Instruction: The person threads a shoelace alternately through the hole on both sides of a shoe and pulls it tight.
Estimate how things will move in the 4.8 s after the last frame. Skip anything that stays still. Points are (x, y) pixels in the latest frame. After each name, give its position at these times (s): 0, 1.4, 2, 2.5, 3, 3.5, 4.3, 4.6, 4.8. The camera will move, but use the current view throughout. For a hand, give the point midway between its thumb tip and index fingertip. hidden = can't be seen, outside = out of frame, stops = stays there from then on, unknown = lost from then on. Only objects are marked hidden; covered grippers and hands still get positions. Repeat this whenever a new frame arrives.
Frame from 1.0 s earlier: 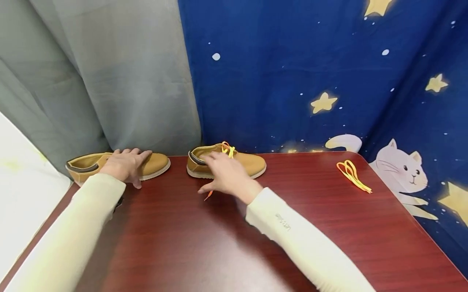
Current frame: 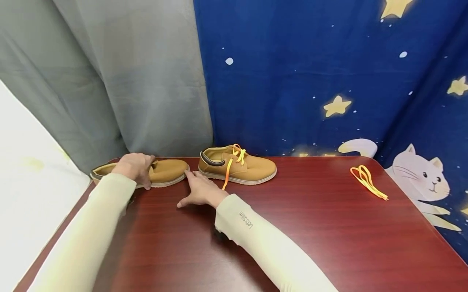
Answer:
tan leather shoe: (145, 174) (193, 226) (240, 236) (259, 239) (263, 239) (263, 239) (259, 231) stops
yellow-orange shoelace: (367, 182) (367, 182) (367, 182) (367, 182) (367, 182) (367, 183) (359, 193) (340, 203) (334, 210)
left hand: (144, 178) (189, 226) (246, 237) (266, 235) (268, 234) (268, 234) (263, 227) (260, 225) (260, 224)
right hand: (177, 187) (211, 228) (256, 241) (281, 244) (339, 199) (370, 194) (364, 182) (342, 182) (333, 194)

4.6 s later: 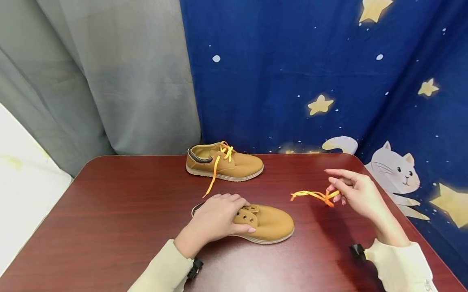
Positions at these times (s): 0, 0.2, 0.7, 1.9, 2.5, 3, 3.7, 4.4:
yellow-orange shoelace: (322, 197) (316, 203) (319, 219) (317, 220) (299, 227) (289, 265) (278, 263) (275, 260)
right hand: (324, 177) (315, 188) unknown

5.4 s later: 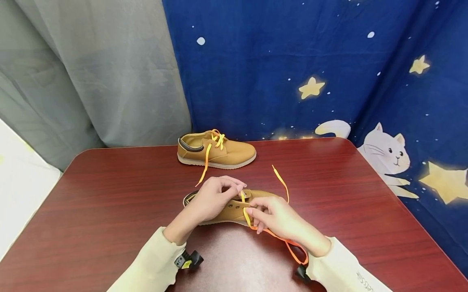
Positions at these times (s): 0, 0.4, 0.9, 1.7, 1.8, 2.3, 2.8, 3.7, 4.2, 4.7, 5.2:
tan leather shoe: (235, 209) (234, 209) (231, 205) (227, 190) stops
yellow-orange shoelace: (282, 238) (275, 235) (245, 214) (234, 188) (231, 184) (235, 198) (236, 199) (234, 197) stops
left hand: (238, 192) (229, 174) (200, 153) (184, 129) (170, 123) (204, 137) (234, 174) (231, 181) (228, 177) (228, 177) (221, 168)
right hand: (242, 216) (246, 218) (242, 215) (235, 198) (235, 198) (236, 199) (234, 199) (232, 174) (232, 176) (231, 171) (238, 160)

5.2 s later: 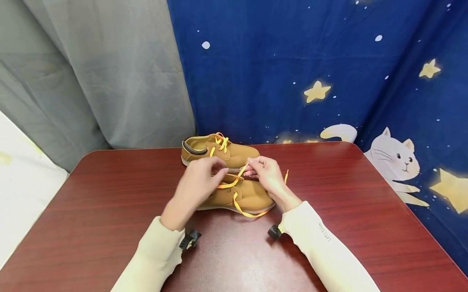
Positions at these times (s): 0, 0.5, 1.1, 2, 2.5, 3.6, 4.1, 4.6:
left hand: (224, 172) (220, 178) (220, 178) (220, 178) (217, 178) (216, 192) stops
right hand: (242, 163) (234, 177) (245, 148) (255, 113) (248, 111) (217, 166) (214, 180) (219, 180)

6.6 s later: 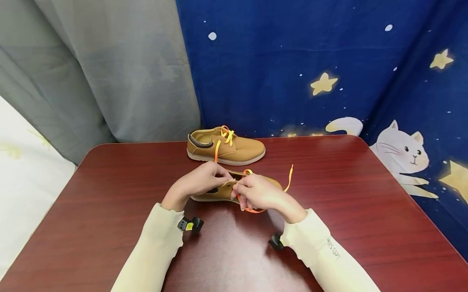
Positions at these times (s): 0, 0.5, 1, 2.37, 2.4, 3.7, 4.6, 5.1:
yellow-orange shoelace: (241, 200) (245, 194) (241, 194) (236, 187) stops
left hand: (227, 183) (227, 178) (224, 172) (195, 141) (195, 141) (185, 152) (199, 163) (199, 162)
right hand: (230, 194) (231, 190) (237, 180) (243, 188) (242, 189) (256, 178) (288, 182) (292, 182)

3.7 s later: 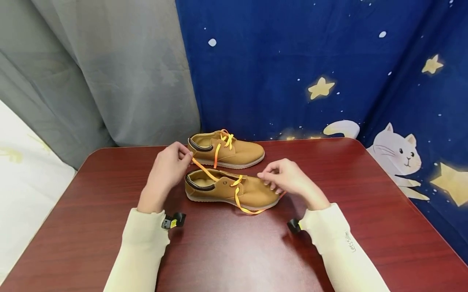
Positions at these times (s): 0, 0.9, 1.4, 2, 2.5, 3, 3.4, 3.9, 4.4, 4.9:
left hand: (186, 155) (200, 166) (200, 165) (200, 165) (201, 164) (209, 163) (218, 168) (225, 173) (225, 170) (225, 169)
right hand: (256, 180) (287, 184) (291, 184) (290, 187) (281, 179) (258, 173) (242, 164) (238, 164) (237, 166) (235, 166)

